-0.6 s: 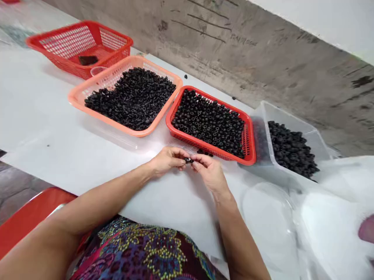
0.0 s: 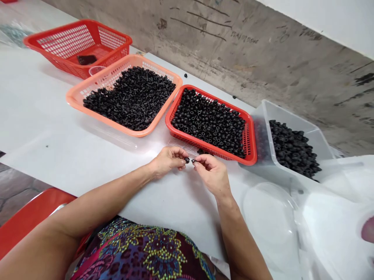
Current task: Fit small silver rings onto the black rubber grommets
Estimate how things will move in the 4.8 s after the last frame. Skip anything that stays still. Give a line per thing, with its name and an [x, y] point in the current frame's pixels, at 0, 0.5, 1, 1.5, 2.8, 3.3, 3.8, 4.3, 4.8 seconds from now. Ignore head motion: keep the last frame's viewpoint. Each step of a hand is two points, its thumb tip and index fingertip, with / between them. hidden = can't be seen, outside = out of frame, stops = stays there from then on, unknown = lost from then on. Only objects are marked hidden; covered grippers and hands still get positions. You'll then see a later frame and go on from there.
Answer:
black rubber grommet: [187, 160] [187, 161] [188, 162] [188, 165] [189, 167] [183, 167] [306, 143] hidden hidden
left hand: [187, 163]/[188, 157] [186, 165]/[190, 161] [184, 164]/[191, 163] [184, 167]/[193, 167] [189, 167]/[195, 168] [194, 171]/[197, 161] [186, 156]/[183, 141] [181, 149]/[179, 141] [182, 152]/[181, 143]
right hand: [194, 163]/[194, 162] [193, 163]/[189, 162] [193, 165]/[188, 168] [191, 167]/[190, 168] [190, 169]/[183, 165] [184, 171]/[178, 167] [301, 146]/[305, 135] [244, 149]/[243, 137] [215, 140]/[215, 141]

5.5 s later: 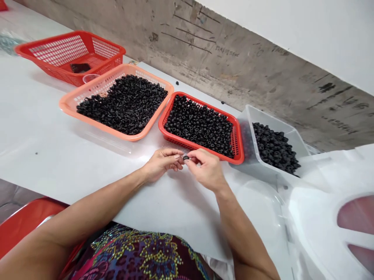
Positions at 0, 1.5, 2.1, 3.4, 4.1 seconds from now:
left hand: [181, 157]/[184, 155] [182, 161]/[182, 157] [181, 163]/[181, 160] stops
right hand: [188, 159]/[186, 159] [185, 162]/[183, 162] [192, 161]/[192, 165] [188, 164]/[184, 160] [187, 165]/[181, 164]

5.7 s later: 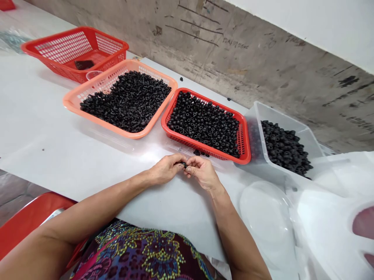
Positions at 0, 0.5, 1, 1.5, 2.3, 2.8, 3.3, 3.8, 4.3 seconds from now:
black rubber grommet: [185, 165] [186, 164] [253, 152] [342, 135] hidden hidden hidden hidden hidden
left hand: [183, 165]/[189, 168] [186, 166]/[191, 161] [188, 169]/[192, 160] [181, 155]/[179, 140] [175, 152]/[176, 139] [175, 153]/[178, 142] [179, 161]/[183, 154] [186, 170]/[190, 165] [181, 165]/[186, 158]
right hand: [185, 169]/[186, 165] [188, 168]/[181, 158] [179, 168]/[173, 167] [329, 138]/[340, 128] [208, 165]/[204, 154] [201, 163]/[197, 152] [194, 160]/[188, 154] [193, 160]/[188, 155] [193, 160]/[191, 153]

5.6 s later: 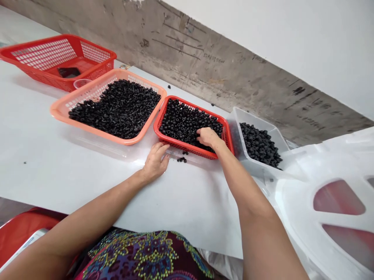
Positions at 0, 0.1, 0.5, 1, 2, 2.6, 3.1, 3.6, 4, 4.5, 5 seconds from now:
black rubber grommet: hidden hidden hidden [180, 157] [161, 144] [168, 152] [173, 160] stops
left hand: [167, 155]/[170, 147] [167, 155]/[170, 146] [166, 154]/[169, 147] [173, 153]/[177, 148] [161, 144]/[161, 141] [168, 155]/[168, 149] [174, 164]/[178, 158] [175, 166]/[179, 163] [174, 164]/[177, 158] [174, 162]/[177, 156] [175, 165]/[179, 160]
right hand: [199, 139]/[197, 138] [199, 139]/[197, 139] [199, 140]/[197, 139] [184, 157]/[178, 155] [171, 159]/[167, 159] [180, 156]/[178, 154] [180, 159]/[179, 157] [175, 163]/[176, 161] [194, 156]/[193, 156] [183, 162]/[181, 160] [183, 161]/[179, 157]

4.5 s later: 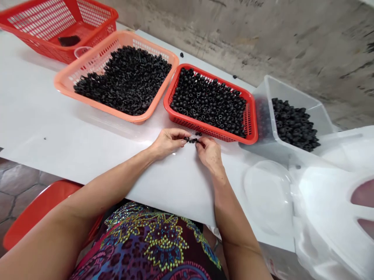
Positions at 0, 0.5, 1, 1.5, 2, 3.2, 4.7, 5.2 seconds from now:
black rubber grommet: [187, 138] [188, 141] [189, 142] [189, 145] [187, 146] [191, 145] hidden hidden
left hand: [189, 142]/[192, 136] [190, 145]/[194, 141] [189, 144]/[193, 141] [187, 146]/[195, 146] [184, 148]/[191, 150] [189, 150]/[200, 138] [174, 123]/[176, 119] [175, 126]/[177, 120]
right hand: [198, 143]/[196, 141] [198, 141]/[194, 137] [195, 143]/[193, 140] [194, 147]/[190, 147] [192, 148]/[188, 151] [189, 149]/[185, 144] [212, 136]/[207, 135] [209, 120]/[209, 120]

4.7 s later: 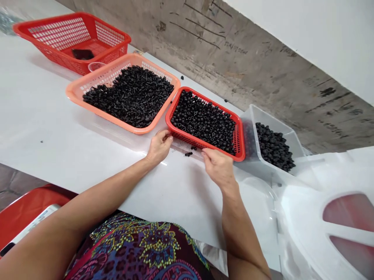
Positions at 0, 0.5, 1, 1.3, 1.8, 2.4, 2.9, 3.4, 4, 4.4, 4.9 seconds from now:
black rubber grommet: hidden hidden [186, 148] [180, 143] [175, 136] [184, 150] [183, 150] [182, 147] [183, 148] stops
left hand: [172, 137]/[174, 132] [173, 139]/[175, 134] [184, 145]/[186, 143] [180, 144]/[180, 140] [175, 139]/[174, 134] [185, 153]/[185, 147] [185, 153]/[184, 148] [183, 150]/[183, 145] [182, 151]/[183, 146] [185, 152]/[185, 148] [185, 152]/[186, 147]
right hand: [206, 151]/[201, 150] [203, 136]/[203, 135] [191, 149]/[189, 148] [183, 148]/[181, 144] [176, 151]/[170, 150] [187, 148]/[185, 145] [186, 149]/[183, 145] [198, 155]/[193, 155] [195, 154]/[191, 155] [192, 152]/[188, 150] [190, 149]/[188, 146]

